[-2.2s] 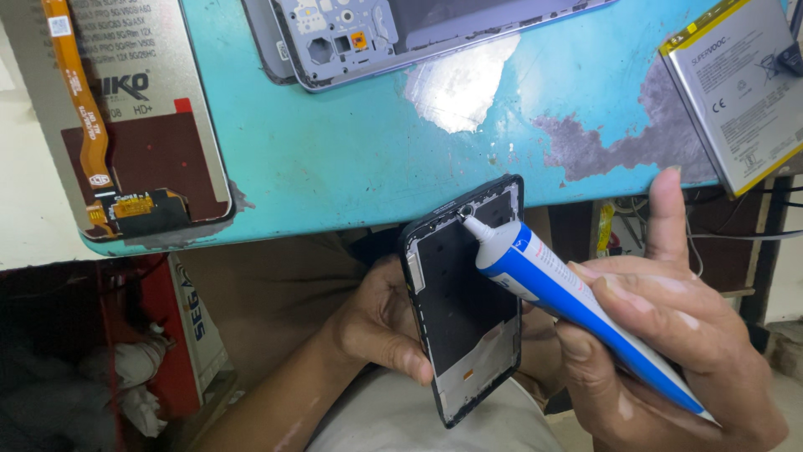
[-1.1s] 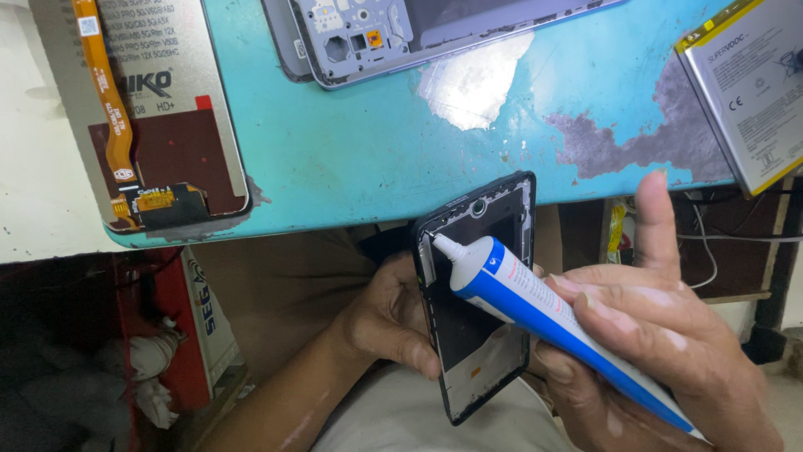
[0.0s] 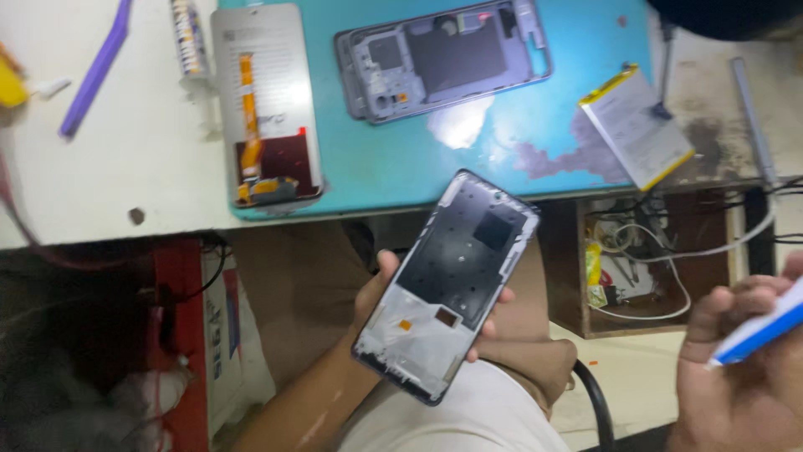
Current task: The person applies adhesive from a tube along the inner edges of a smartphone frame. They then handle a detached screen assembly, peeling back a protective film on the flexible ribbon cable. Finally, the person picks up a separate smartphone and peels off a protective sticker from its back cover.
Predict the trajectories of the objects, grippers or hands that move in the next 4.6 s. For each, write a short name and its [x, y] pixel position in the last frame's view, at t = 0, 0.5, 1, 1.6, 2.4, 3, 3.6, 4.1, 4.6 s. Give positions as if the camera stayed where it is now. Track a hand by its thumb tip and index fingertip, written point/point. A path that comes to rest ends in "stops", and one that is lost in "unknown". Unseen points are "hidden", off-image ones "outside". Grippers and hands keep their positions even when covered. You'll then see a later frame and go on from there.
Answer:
blue and white glue tube: [768, 326] outside outside outside stops
black and silver phone frame: [447, 286] [469, 292] [477, 289] [470, 293] [477, 324] [533, 346] [653, 378] outside [692, 435]
silver-backed screen assembly with orange ribbon cable: [267, 105] [267, 105] [267, 105] [267, 105] [267, 105] [267, 105] [267, 105] [232, 93] [228, 277]
red protective film: [279, 163] [279, 163] [279, 163] [279, 163] [279, 163] [279, 163] [279, 163] [244, 171] [297, 403]
left hand: [377, 250]/[486, 257] [390, 251]/[492, 261] [390, 252]/[490, 260] [386, 252]/[490, 260] [404, 257]/[514, 292] [431, 265]/[528, 303] [247, 271]/[269, 270] [238, 149]/[159, 74] [131, 360]/[244, 254]
right hand: [773, 335]/[778, 294] outside outside outside [641, 325]/[619, 220] [630, 370]/[552, 221] [676, 389]/[667, 250] [633, 402]/[649, 264] [683, 372]/[686, 255]

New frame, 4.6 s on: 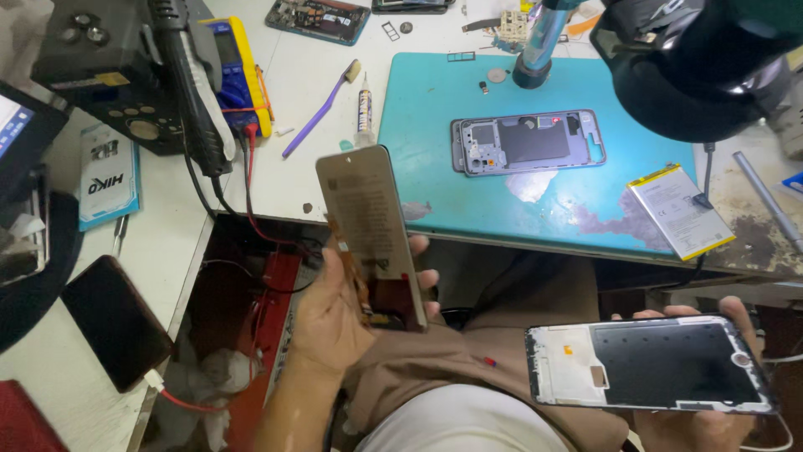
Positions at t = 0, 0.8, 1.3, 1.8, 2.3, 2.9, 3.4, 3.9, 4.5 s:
black and silver phone frame: [646, 364] [726, 372] [679, 370] [527, 190] [501, 139] [441, 135] stops
silver-backed screen assembly with orange ribbon cable: [371, 239] [342, 260] [368, 242] [348, 257] [346, 260] [339, 258] [407, 235] [434, 237] [453, 235]
red protective film: [393, 301] [404, 287] [391, 292] [369, 304] [370, 304] [362, 303] [398, 298] [441, 293] [457, 290]
small blue ribbon cable film: hidden [443, 311] hidden hidden hidden hidden hidden [434, 338] [448, 346]
left hand: [328, 248]/[387, 219] [377, 335]/[352, 221] [324, 248]/[386, 215] [279, 259]/[360, 225] [274, 267]/[359, 236] [262, 270]/[351, 229] [355, 281]/[420, 236] [367, 273]/[446, 232] [387, 282]/[469, 237]
right hand: [708, 405]/[726, 316] outside [735, 370]/[682, 319] [530, 180]/[531, 147] [514, 104]/[521, 95] [548, 150]/[570, 100] [608, 181]/[603, 150] [478, 284]/[493, 272] [481, 274]/[489, 270]

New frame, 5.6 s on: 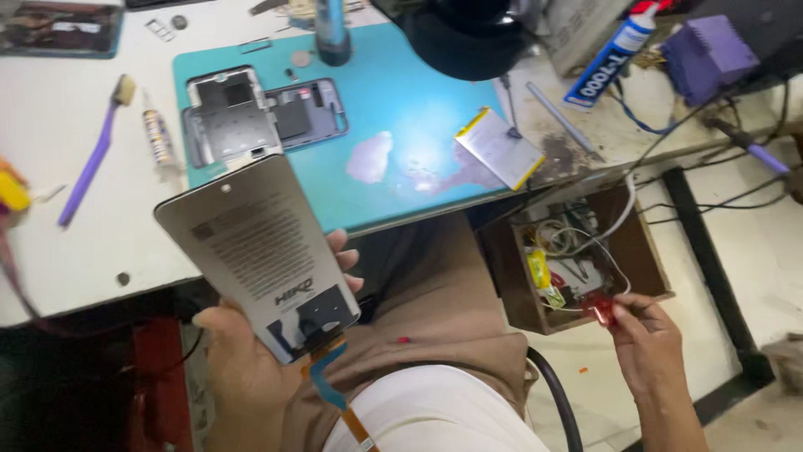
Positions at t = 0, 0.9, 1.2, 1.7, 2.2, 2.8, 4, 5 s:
silver-backed screen assembly with orange ribbon cable: [260, 257] [390, 202] [416, 171] [407, 161] [407, 161] [402, 157] [398, 165] [399, 166]
silver craft knife: [562, 118] [562, 118] [562, 118] [583, 153] [635, 267] [495, 270] [440, 278] [435, 246]
small blue ribbon cable film: [325, 378] [391, 294] hidden hidden hidden [391, 242] [388, 242] [381, 242]
left hand: [207, 303]/[295, 222] [372, 201]/[354, 153] [405, 163]/[382, 104] [371, 217]/[381, 174] [415, 237]/[387, 164] [396, 246]/[384, 241] [400, 277]/[373, 238] [396, 274]/[361, 230]
right hand: [620, 327]/[617, 318] [545, 197]/[559, 183] [613, 145]/[612, 134] [605, 183]/[618, 181] [623, 285]/[626, 283] [458, 274]/[461, 263] [412, 277]/[420, 261] [406, 258]/[408, 239]

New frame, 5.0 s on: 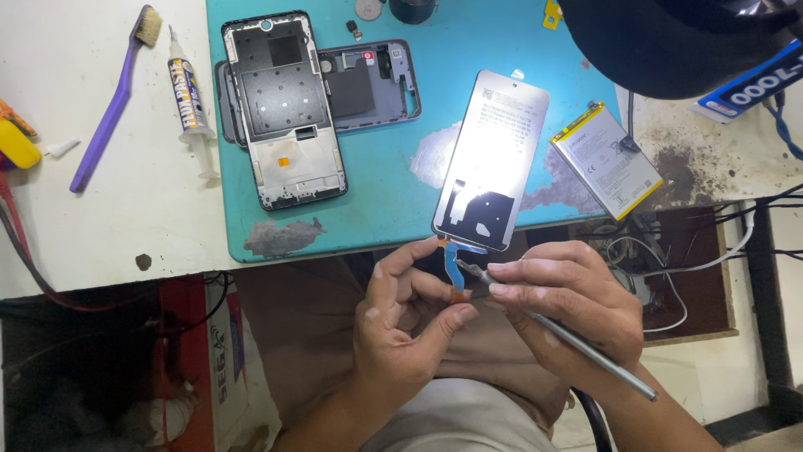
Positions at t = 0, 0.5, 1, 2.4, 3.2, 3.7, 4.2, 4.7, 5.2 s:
silver-backed screen assembly with orange ribbon cable: [492, 161] [485, 183] [487, 181] [509, 191] [509, 191] [518, 196] [518, 197] [518, 196] [512, 194]
silver craft knife: [565, 335] [588, 339] [516, 358] [722, 405] [715, 163] [689, 136] stops
small blue ribbon cable film: [454, 262] [457, 283] [464, 275] [675, 422] hidden hidden hidden hidden hidden
left hand: [467, 308]/[430, 242] [465, 307]/[430, 235] [465, 301]/[432, 230] [444, 279]/[449, 221] [476, 290]/[531, 253] [500, 304]/[537, 232] [489, 289]/[526, 228] [492, 290]/[514, 232] [491, 289]/[506, 243]
right hand: [490, 299]/[503, 283] [502, 317]/[520, 291] [485, 316]/[502, 276] [687, 405]/[689, 413] [763, 200]/[787, 186] [524, 306]/[527, 272] [517, 284]/[511, 261] [520, 280]/[513, 259] [519, 277]/[512, 257]

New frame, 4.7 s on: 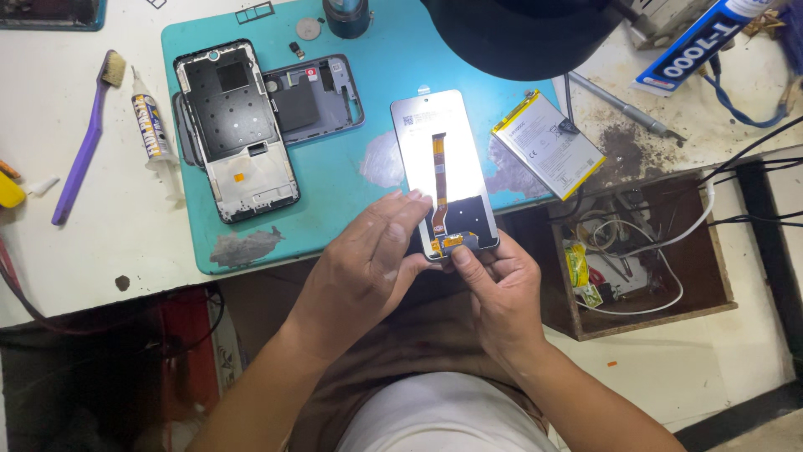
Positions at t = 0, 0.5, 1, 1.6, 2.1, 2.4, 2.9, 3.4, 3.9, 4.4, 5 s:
silver-backed screen assembly with orange ribbon cable: [444, 175] [439, 173] [432, 172] [428, 170] [436, 201] [427, 213] [430, 221] [427, 228] stops
left hand: [427, 262]/[425, 202] [426, 261]/[421, 214] [426, 258]/[414, 218] [425, 257]/[409, 219] [432, 319]/[397, 261] [430, 314]/[406, 266] [426, 315]/[409, 276] [419, 317]/[413, 288] [413, 316]/[412, 291] [410, 323]/[404, 295] [405, 322]/[406, 305]
right hand: [460, 253]/[455, 235] [459, 249]/[454, 233] [457, 247]/[450, 237] [452, 246]/[446, 231] [457, 293]/[452, 274] [453, 317]/[449, 298] [450, 321]/[444, 306] [494, 314]/[457, 301] [456, 320]/[443, 299] [452, 323]/[442, 311] [450, 323]/[442, 311]

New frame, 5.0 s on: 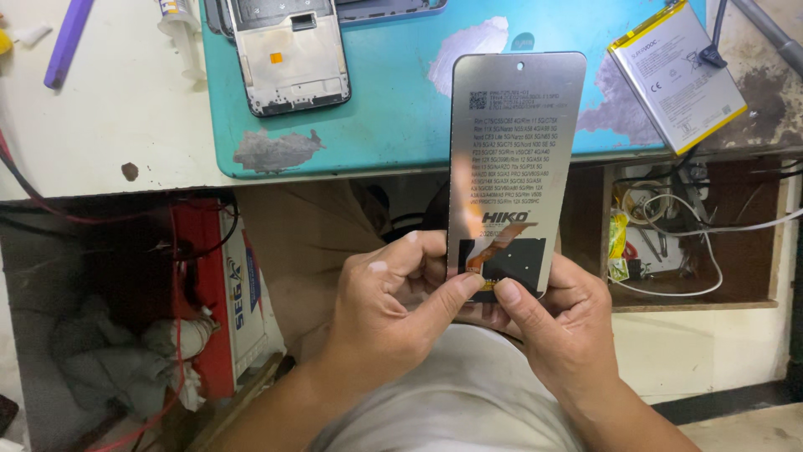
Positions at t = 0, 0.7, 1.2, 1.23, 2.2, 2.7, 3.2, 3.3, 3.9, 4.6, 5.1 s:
silver-backed screen assembly with orange ribbon cable: [511, 173] [496, 181] [482, 192] [481, 192] [462, 191] [472, 195] [481, 200] [483, 203] [459, 236] [150, 299] [170, 283]
left hand: [472, 280]/[474, 259] [470, 268]/[456, 272] [461, 248]/[443, 274] [461, 247]/[443, 273] [451, 259]/[446, 270] [455, 266]/[448, 277] [455, 277]/[446, 278] [458, 278]/[444, 270] [434, 286]/[430, 257] [39, 334]/[139, 218] [43, 330]/[188, 199]
right hand: [508, 288]/[497, 271] [504, 293]/[490, 268] [496, 297]/[482, 276] [496, 297]/[483, 277] [552, 269]/[491, 271] [499, 290]/[486, 264] [492, 300]/[482, 270] [492, 303]/[482, 272] [474, 326]/[463, 282] outside outside

